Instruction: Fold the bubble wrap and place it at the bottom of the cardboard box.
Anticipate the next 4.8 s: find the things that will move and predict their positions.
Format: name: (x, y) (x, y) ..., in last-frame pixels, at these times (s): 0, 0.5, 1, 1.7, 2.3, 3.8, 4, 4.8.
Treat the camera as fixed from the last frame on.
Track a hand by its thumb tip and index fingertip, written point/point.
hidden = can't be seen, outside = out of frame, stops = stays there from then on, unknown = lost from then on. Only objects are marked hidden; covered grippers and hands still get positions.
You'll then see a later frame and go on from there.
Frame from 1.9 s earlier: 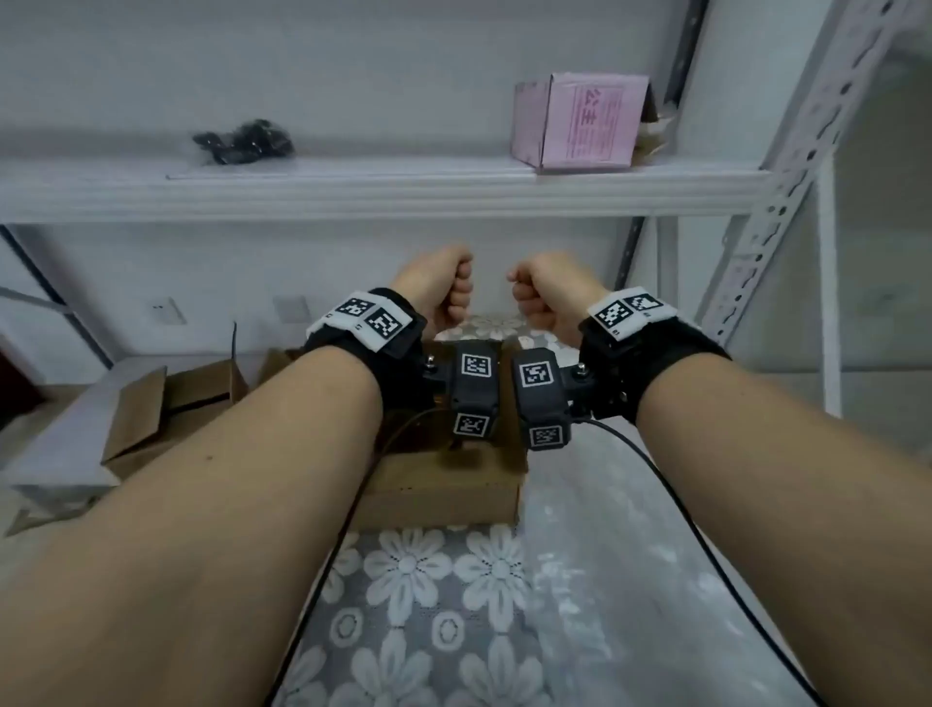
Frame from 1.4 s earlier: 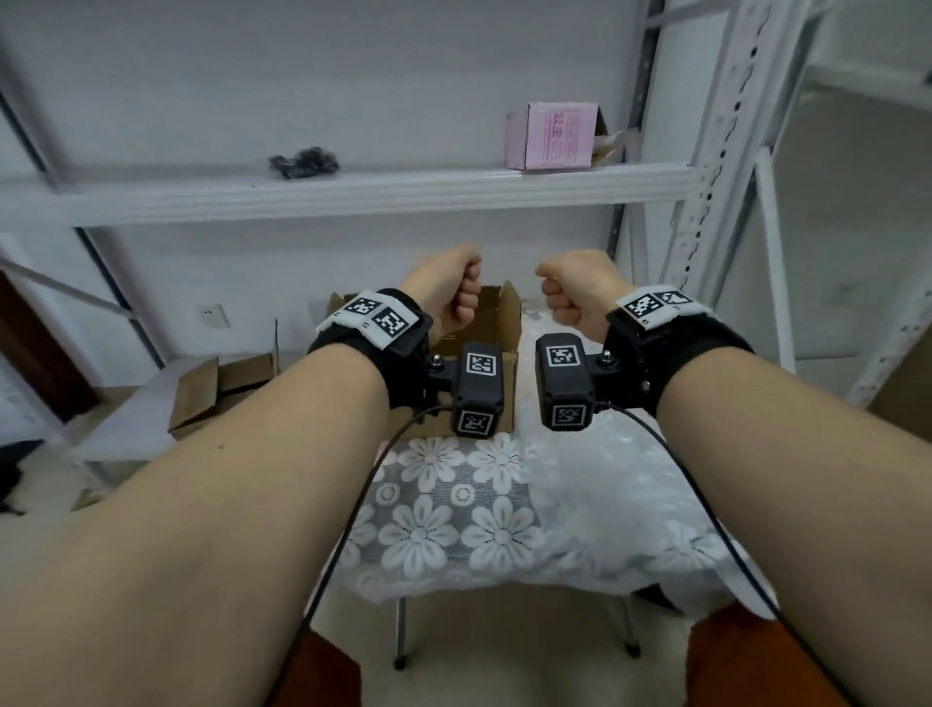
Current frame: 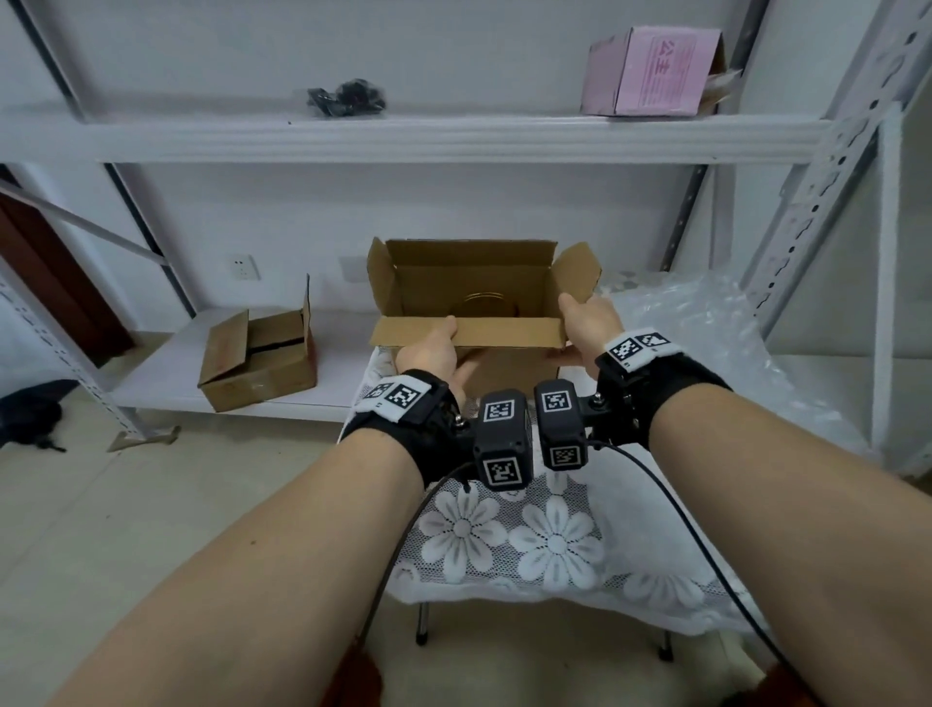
clear bubble wrap sheet: (692, 335) (692, 335) (665, 400) (711, 361) (673, 354) (696, 365) (695, 390) (696, 374)
left hand: (458, 323)/(448, 332) (585, 361)/(575, 357) (608, 395)/(573, 398) (652, 400)/(647, 328) (615, 357)/(572, 297) (618, 410)/(584, 409) (605, 425)/(582, 420) (620, 318)/(556, 313)
right hand: (558, 300)/(558, 311) (632, 286)/(626, 287) (718, 381)/(768, 364) (745, 390)/(763, 386) (712, 346)/(737, 350) (640, 468)/(652, 369) (708, 496)/(680, 441) (773, 391)/(769, 397)

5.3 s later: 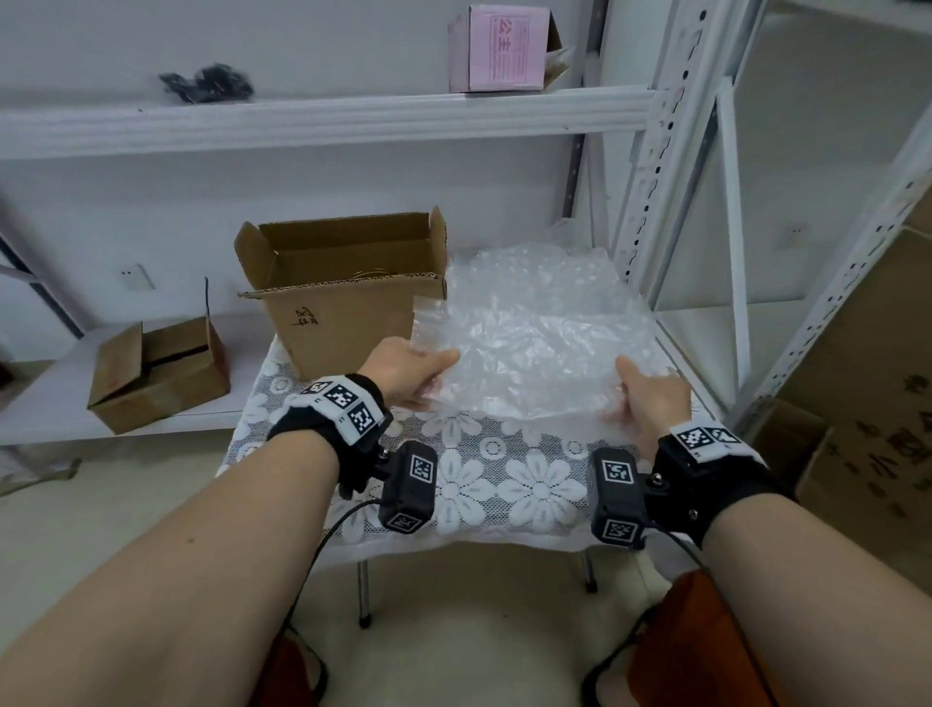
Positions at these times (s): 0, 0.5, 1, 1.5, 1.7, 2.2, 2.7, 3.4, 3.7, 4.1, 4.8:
clear bubble wrap sheet: (527, 364) (515, 383) (527, 377) (527, 382) (520, 375) (512, 390) (491, 355) (461, 383) (461, 414) (485, 415) (492, 381)
left hand: (458, 354)/(439, 375) (435, 370)/(411, 398) (512, 420)/(499, 342) (482, 465)/(526, 383) (465, 440)/(513, 389) (435, 392)/(444, 393) (401, 365)/(384, 358) (355, 371)/(351, 382) (357, 386)/(356, 358) (496, 495)/(484, 393) (472, 407)/(501, 339)
right hand: (620, 364)/(623, 390) (613, 389)/(619, 399) (610, 401)/(595, 365) (587, 418)/(554, 395) (600, 375)/(598, 350) (556, 426)/(553, 390) (591, 362)/(597, 367) (550, 363)/(559, 378) (538, 392)/(555, 409) (524, 395)/(553, 409) (524, 331)/(504, 348)

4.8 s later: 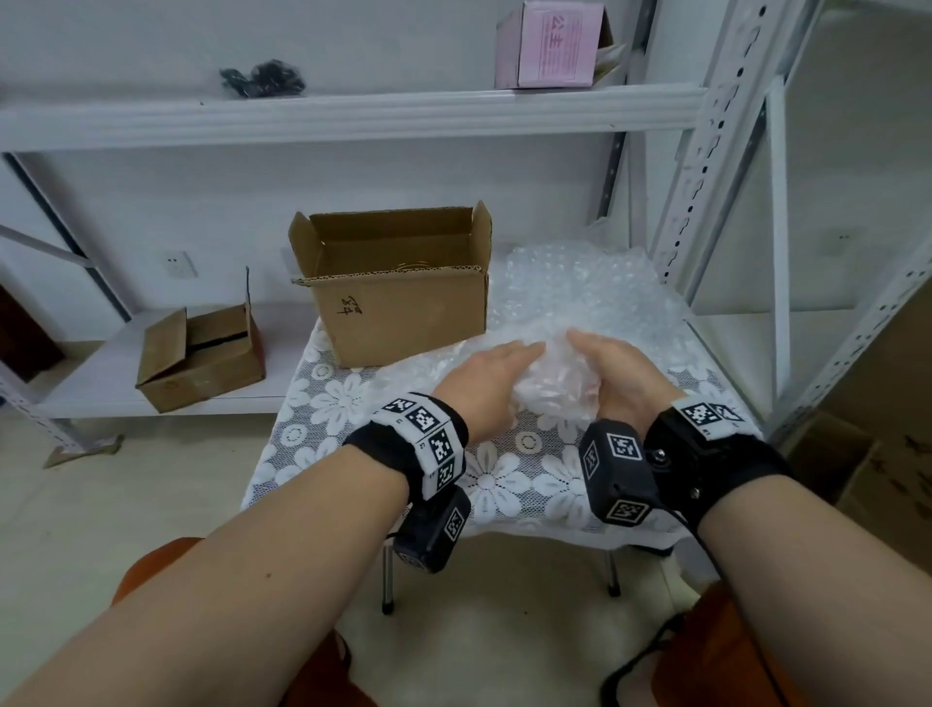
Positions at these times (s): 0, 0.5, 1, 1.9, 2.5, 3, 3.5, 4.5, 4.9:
clear bubble wrap sheet: (532, 376) (514, 340) (513, 390) (514, 375) (510, 352) (517, 350) (516, 359) (456, 311) (394, 210)
left hand: (511, 400)/(542, 335) (501, 295)/(507, 282) (467, 340)/(476, 328) (475, 285)/(471, 314) (474, 360)/(469, 338) (442, 342)/(463, 329) (481, 360)/(484, 346) (434, 310)/(426, 302) (337, 176)/(316, 154)
right hand: (567, 328)/(545, 344) (544, 299)/(553, 283) (558, 332)/(544, 322) (548, 341)/(557, 317) (546, 331)/(542, 329) (560, 354)/(551, 328) (571, 328)/(555, 319) (489, 274)/(502, 280) (423, 184)/(461, 170)

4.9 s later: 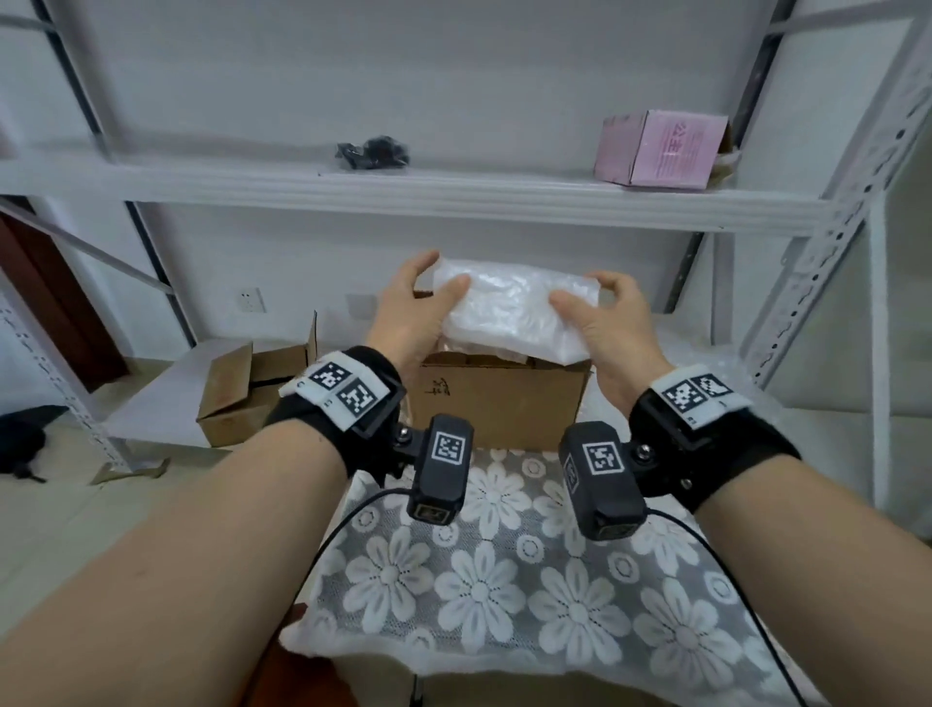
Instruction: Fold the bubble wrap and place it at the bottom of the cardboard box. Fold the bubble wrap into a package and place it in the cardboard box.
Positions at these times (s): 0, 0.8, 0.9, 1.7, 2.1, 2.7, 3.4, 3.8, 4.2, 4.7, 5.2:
clear bubble wrap sheet: (513, 309) (485, 335) (479, 333) (468, 326) (490, 343) hidden hidden hidden hidden hidden hidden
amber glass cup: hidden hidden hidden hidden (552, 303) (508, 330) (490, 346) (496, 351) (500, 348) (506, 355) (506, 355)
left hand: (466, 275)/(443, 248) (454, 321)/(460, 300) (442, 313)/(453, 305) (454, 324)/(444, 307) (456, 356)/(459, 346) (470, 366)/(466, 376) (461, 353)/(464, 333) (470, 355)/(468, 344) (477, 358)/(474, 356) (493, 324)/(487, 306) (604, 343)/(585, 373)
right hand: (549, 288)/(582, 273) (544, 343)/(531, 343) (545, 352)/(527, 361) (498, 358)/(515, 366) (540, 297)/(567, 299) (499, 336)/(521, 341) (489, 354)/(504, 364) (509, 358)/(516, 364) (518, 342)/(518, 370) (534, 326)/(523, 326) (629, 365)/(630, 368)

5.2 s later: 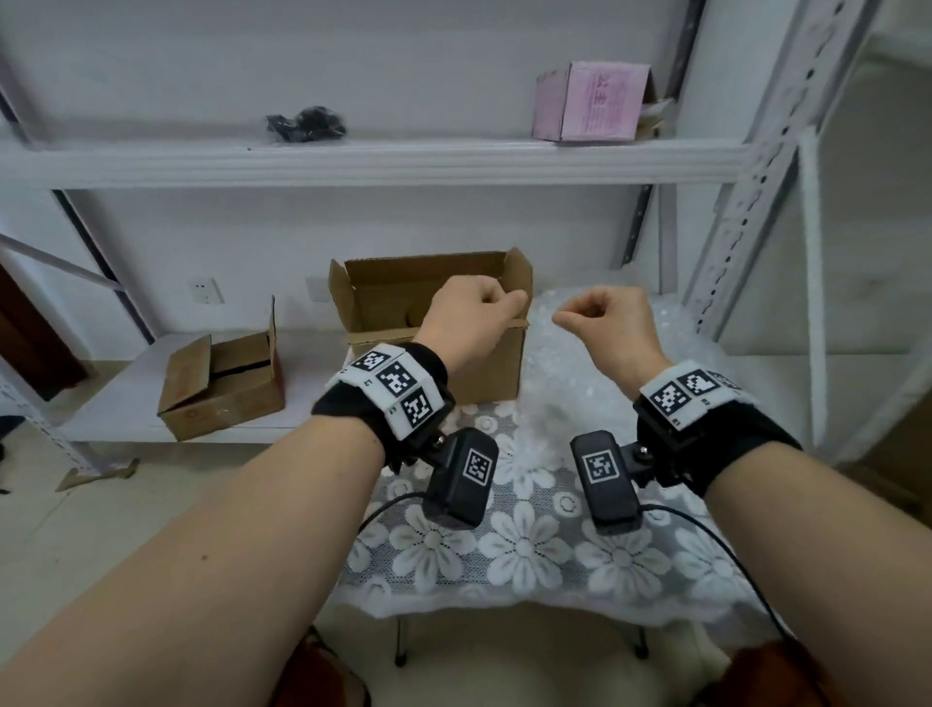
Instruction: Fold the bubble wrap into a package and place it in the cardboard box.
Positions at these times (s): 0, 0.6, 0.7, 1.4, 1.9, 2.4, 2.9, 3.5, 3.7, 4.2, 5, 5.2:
large-bubble wrap sheet: (590, 372) (590, 372) (590, 372) (607, 362) (623, 338) (610, 381) (621, 348) (605, 303) (598, 328) (553, 369) (519, 366) (520, 371)
left hand: (521, 288)/(503, 317) (523, 425)/(525, 421) (533, 424)/(532, 423) (533, 419)/(517, 400) (570, 353)/(541, 371) (544, 407)/(554, 398) (516, 419)/(535, 407) (522, 416)/(543, 394) (509, 440)/(523, 419) (497, 389)/(494, 387) (515, 469)/(514, 464) (485, 467)/(488, 473)
right hand: (553, 310)/(554, 313) (586, 427)/(594, 397) (592, 423)/(603, 392) (639, 391)/(637, 379) (649, 376)/(640, 377) (568, 482)/(564, 444) (559, 479)/(583, 388) (580, 465)/(570, 381) (574, 473)/(546, 404) (546, 466)/(539, 470) (544, 484)/(564, 472) (597, 489)/(561, 473)

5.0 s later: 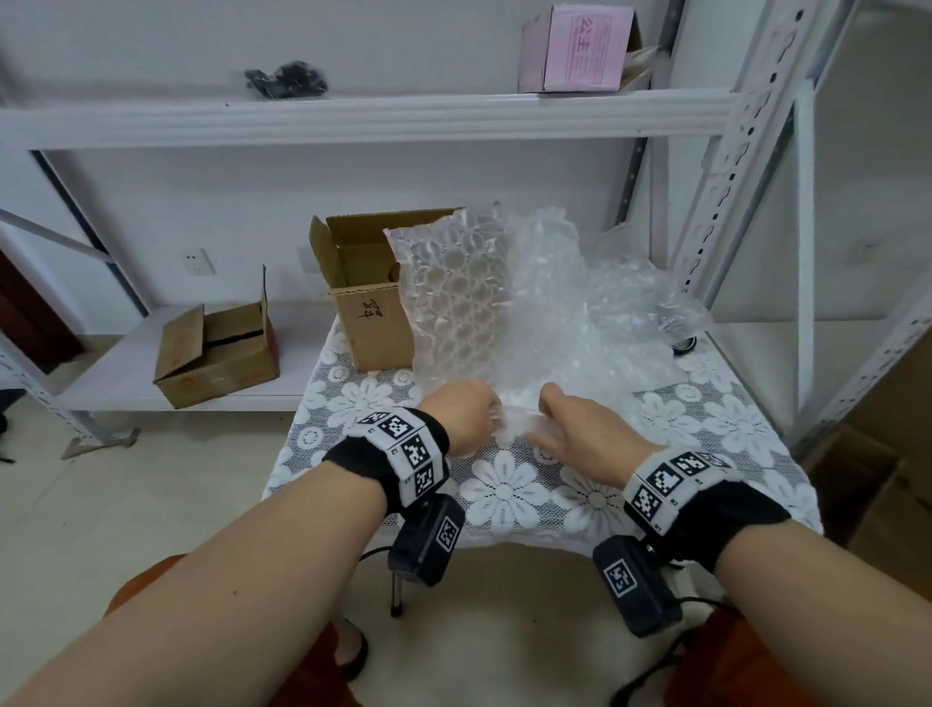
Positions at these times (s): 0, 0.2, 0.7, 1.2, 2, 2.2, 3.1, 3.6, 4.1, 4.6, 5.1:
large-bubble wrap sheet: (502, 321) (504, 326) (503, 338) (505, 345) (506, 346) (505, 346) (509, 341) (510, 361) (522, 376) (522, 376) (516, 369)
left hand: (497, 420)/(498, 417) (469, 419)/(473, 426) (457, 405)/(439, 423) (450, 405)/(441, 417) (469, 460)/(491, 433) (465, 460)/(491, 435) (473, 420)/(473, 406) (474, 409)/(457, 416) (470, 410)/(482, 406) (473, 459)/(500, 427) (484, 444)/(499, 420)
right hand: (525, 433)/(545, 422) (577, 437)/(543, 424) (549, 433)/(575, 428) (543, 411)/(557, 433) (549, 422)/(562, 438) (551, 419)/(565, 428) (553, 434)/(535, 422) (552, 427)/(552, 426) (530, 428)/(556, 437) (527, 421)/(562, 425) (523, 440)/(511, 424)

